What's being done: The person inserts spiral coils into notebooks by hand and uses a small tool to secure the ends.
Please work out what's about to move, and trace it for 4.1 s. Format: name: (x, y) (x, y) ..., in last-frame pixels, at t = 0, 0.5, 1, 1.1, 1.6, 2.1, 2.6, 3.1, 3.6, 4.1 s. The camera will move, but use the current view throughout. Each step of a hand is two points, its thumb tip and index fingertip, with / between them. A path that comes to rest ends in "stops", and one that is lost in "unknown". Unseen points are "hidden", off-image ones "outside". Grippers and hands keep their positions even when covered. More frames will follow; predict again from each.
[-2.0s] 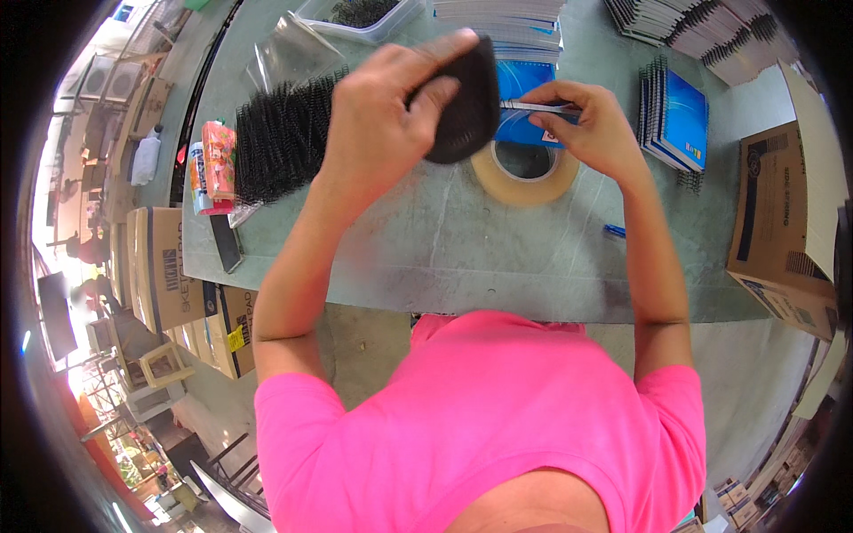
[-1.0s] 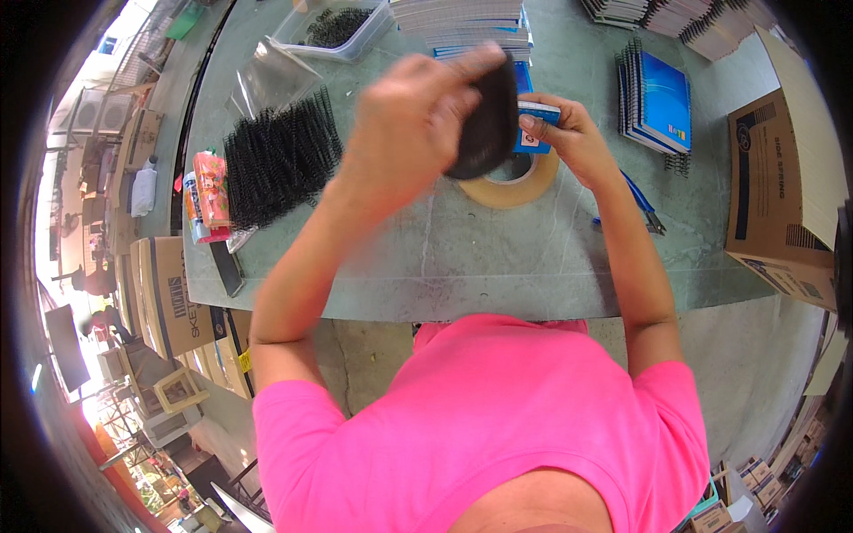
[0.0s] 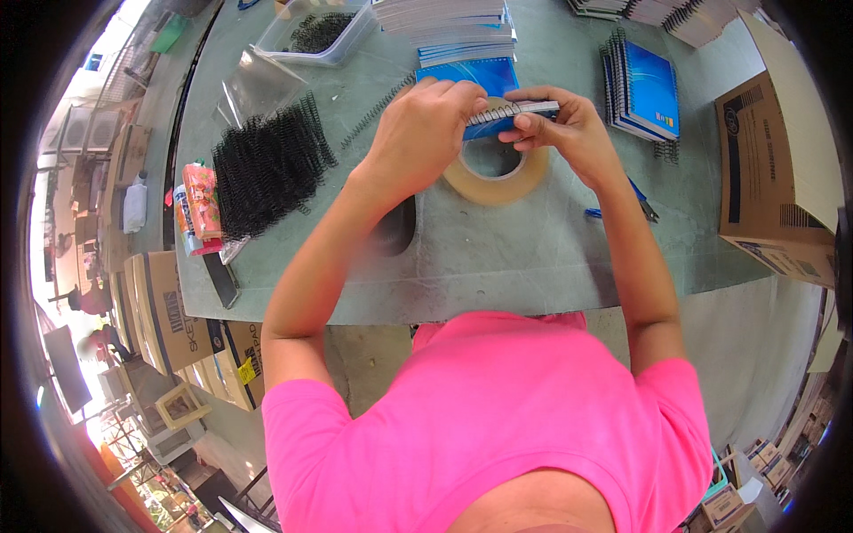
blue notebook: (490, 123) (495, 122) (488, 120) (486, 121) (487, 121) (489, 123) (499, 129) (461, 122) (449, 124) (632, 74)
black spiral coil: (477, 119) (450, 107) (470, 102) (472, 103) (474, 100) (486, 103) (474, 111) (461, 105) (449, 105) (675, 91)
left hand: (480, 118)/(478, 96) (489, 111)/(482, 101) (477, 112)/(464, 91) (481, 112)/(465, 89) (479, 110)/(466, 86) (487, 117)/(470, 91) (512, 118)/(500, 91) (547, 132)/(547, 118) (530, 129)/(535, 110) (557, 158)/(566, 111)
right hand: (516, 112)/(505, 103) (518, 97)/(505, 100) (503, 106)/(500, 92) (500, 108)/(497, 95) (510, 104)/(502, 92) (517, 113)/(506, 95) (531, 126)/(523, 118) (536, 133)/(529, 125) (532, 135)/(529, 123) (640, 63)/(636, 53)

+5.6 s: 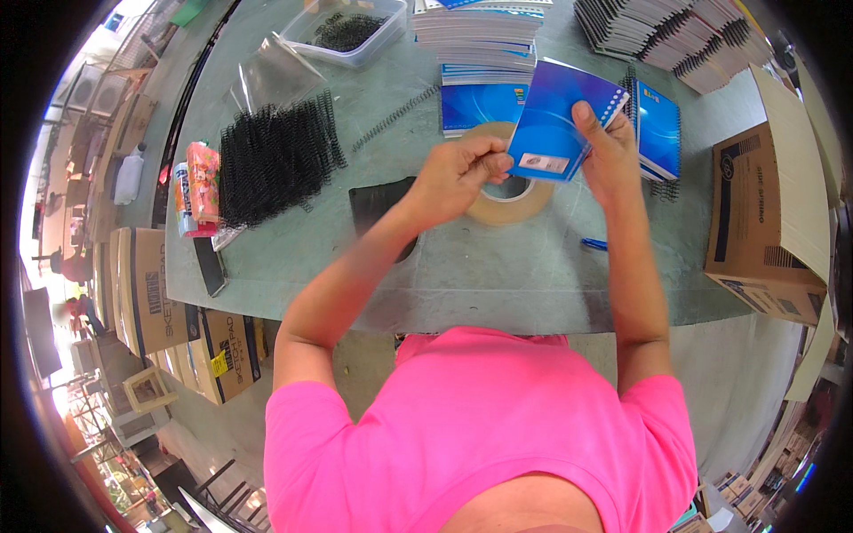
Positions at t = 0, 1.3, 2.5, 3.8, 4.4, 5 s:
black rubber pad: (380, 213) (380, 213) (380, 213) (485, 132) (524, 178) (402, 247)
blue notebook: (562, 120) (493, 134) (482, 146) (517, 143) (510, 138) (522, 145)
black spiral coil: (396, 116) (424, 139) (376, 134) hidden (481, 121) (488, 129)
left hand: (491, 158)/(501, 149) (448, 132)/(440, 126) (451, 162)/(450, 137) (447, 119)/(463, 83) (496, 161)/(515, 133) (495, 155)/(511, 131)
right hand: (572, 106)/(560, 96) (474, 125)/(469, 115) (462, 128)/(467, 111) (513, 145)/(509, 130) (516, 153)/(507, 133) (524, 149)/(518, 133)

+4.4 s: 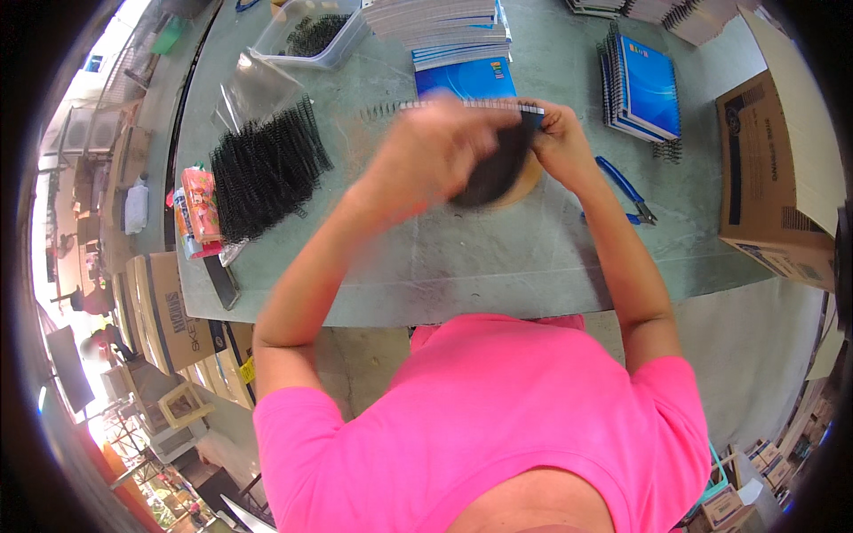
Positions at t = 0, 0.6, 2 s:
black rubber pad: (498, 160) (391, 243) (391, 243)
blue notebook: (482, 117) (492, 124) (643, 80)
black spiral coil: (446, 105) (455, 112) (612, 72)
left hand: (475, 143)/(491, 111) (472, 137)/(486, 109) (480, 115)/(490, 97)
right hand: (501, 130)/(489, 111) (508, 125)/(501, 108) (615, 109)/(631, 78)

